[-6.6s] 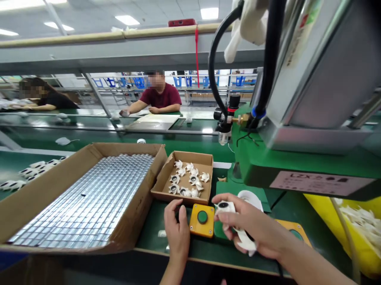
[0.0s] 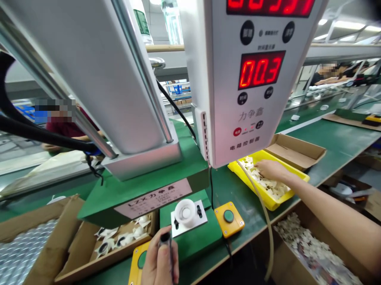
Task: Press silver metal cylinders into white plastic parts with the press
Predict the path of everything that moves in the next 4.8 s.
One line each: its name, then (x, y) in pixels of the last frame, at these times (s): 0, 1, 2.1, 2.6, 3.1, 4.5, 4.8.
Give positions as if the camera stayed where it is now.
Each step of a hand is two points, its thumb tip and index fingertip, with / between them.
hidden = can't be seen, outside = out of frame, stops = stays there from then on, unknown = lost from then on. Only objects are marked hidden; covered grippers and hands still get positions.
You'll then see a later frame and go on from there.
stack of silver metal cylinders: (167, 249) (163, 259) (141, 277) (159, 284) (167, 258) (151, 280) (151, 283)
white plastic impeller part: hidden (187, 211) (189, 212) (180, 203) hidden hidden hidden
left hand: (166, 240)/(169, 230) (160, 251)/(167, 237) (145, 273)/(144, 260) (157, 257)/(169, 249) (167, 236)/(175, 235) (146, 246)/(157, 237) (145, 246)/(157, 240)
right hand: (259, 169)/(255, 166) (182, 218)/(177, 215) (233, 225)/(228, 219) (166, 207)/(166, 201) (253, 169)/(245, 169) (192, 213)/(193, 210) (185, 219)/(193, 213)

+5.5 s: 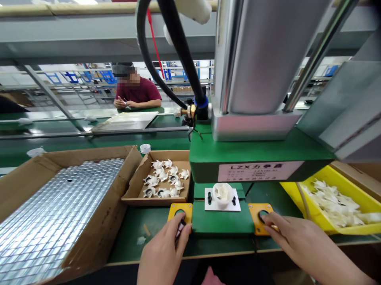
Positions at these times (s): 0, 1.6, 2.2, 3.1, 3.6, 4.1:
stack of silver metal cylinders: (179, 230) (189, 236) (201, 224) (222, 204) (203, 215) (193, 224)
white plastic impeller part: hidden hidden hidden hidden (314, 178) (324, 185)
left hand: (189, 232)/(185, 216) (191, 228)/(193, 223) (221, 185)/(222, 192) (226, 182)/(224, 182) (209, 192)/(206, 188) (196, 200)/(195, 197)
right hand: (270, 226)/(268, 225) (177, 176)/(176, 167) (304, 189)/(294, 184) (291, 173)/(290, 168) (321, 182)/(316, 178) (337, 190)/(321, 173)

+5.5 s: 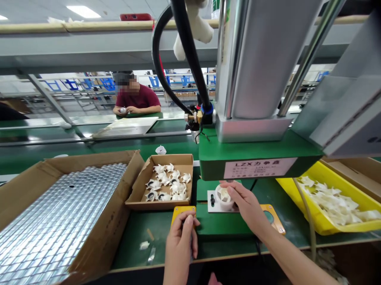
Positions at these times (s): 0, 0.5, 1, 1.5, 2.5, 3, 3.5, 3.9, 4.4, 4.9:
stack of silver metal cylinders: (192, 244) (186, 230) (179, 232) (188, 233) (210, 237) (215, 210) (232, 199) (215, 217) (208, 228) (208, 229)
white plastic impeller part: (224, 193) (225, 193) (225, 194) (225, 194) (225, 184) hidden hidden hidden (243, 193) hidden
white plastic impeller part: hidden hidden hidden hidden hidden hidden hidden (236, 191) (224, 192) (225, 193)
left hand: (190, 217)/(194, 214) (194, 218)/(196, 216) (190, 221)/(189, 215) (188, 231)/(185, 217) (217, 216)/(213, 211) (219, 190)/(218, 188) (229, 173)/(236, 188) (208, 186)/(217, 188) (206, 194)/(215, 200) (206, 197)/(213, 202)
right hand: (230, 188)/(223, 187) (227, 185)/(220, 185) (250, 210)/(245, 197) (267, 228)/(265, 218) (224, 183)/(221, 185) (323, 189)/(315, 184) unknown

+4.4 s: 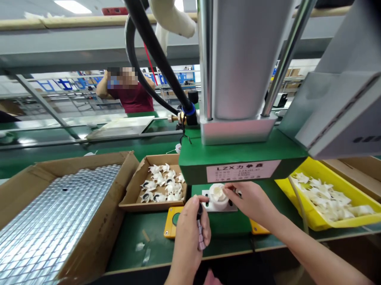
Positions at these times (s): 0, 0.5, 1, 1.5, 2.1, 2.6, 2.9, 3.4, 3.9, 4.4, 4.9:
stack of silver metal cylinders: (200, 230) (200, 231) (173, 228) hidden hidden hidden (202, 225) (203, 227) (212, 217) (223, 204) (202, 214)
white plastic impeller part: (238, 192) hidden hidden hidden hidden (271, 228) (250, 220) (215, 207) hidden hidden hidden
white plastic impeller part: (218, 192) (219, 193) (218, 194) (217, 194) (220, 195) (220, 195) (219, 193) (202, 193) hidden hidden hidden
left hand: (198, 195)/(208, 200) (199, 198)/(206, 203) (182, 218)/(182, 213) (184, 229)/(182, 218) (181, 231)/(179, 220) (190, 211)/(194, 209) (206, 195)/(208, 194) (201, 197)/(207, 202) (202, 198)/(204, 202) (223, 173)/(225, 190) (201, 188)/(204, 194)
right hand: (227, 189)/(224, 190) (229, 192)/(235, 199) (244, 210)/(226, 195) (243, 213)/(219, 197) (268, 231)/(259, 214) (258, 224)/(252, 206) (225, 189)/(223, 189) (197, 195)/(193, 192) unknown

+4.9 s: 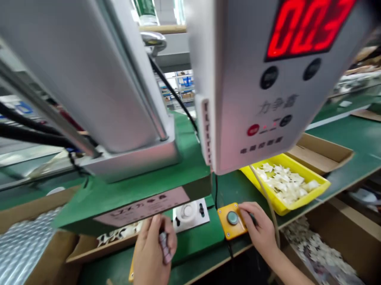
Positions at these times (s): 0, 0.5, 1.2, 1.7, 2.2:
left hand: (163, 214)/(169, 220) (168, 221)/(169, 219) (166, 226)/(169, 224) (166, 229)/(171, 225) (156, 244)/(160, 241)
right hand: (247, 215)/(242, 209) (270, 167)/(261, 164) (189, 224)/(180, 214) (185, 222)/(176, 215) (240, 231)/(232, 221)

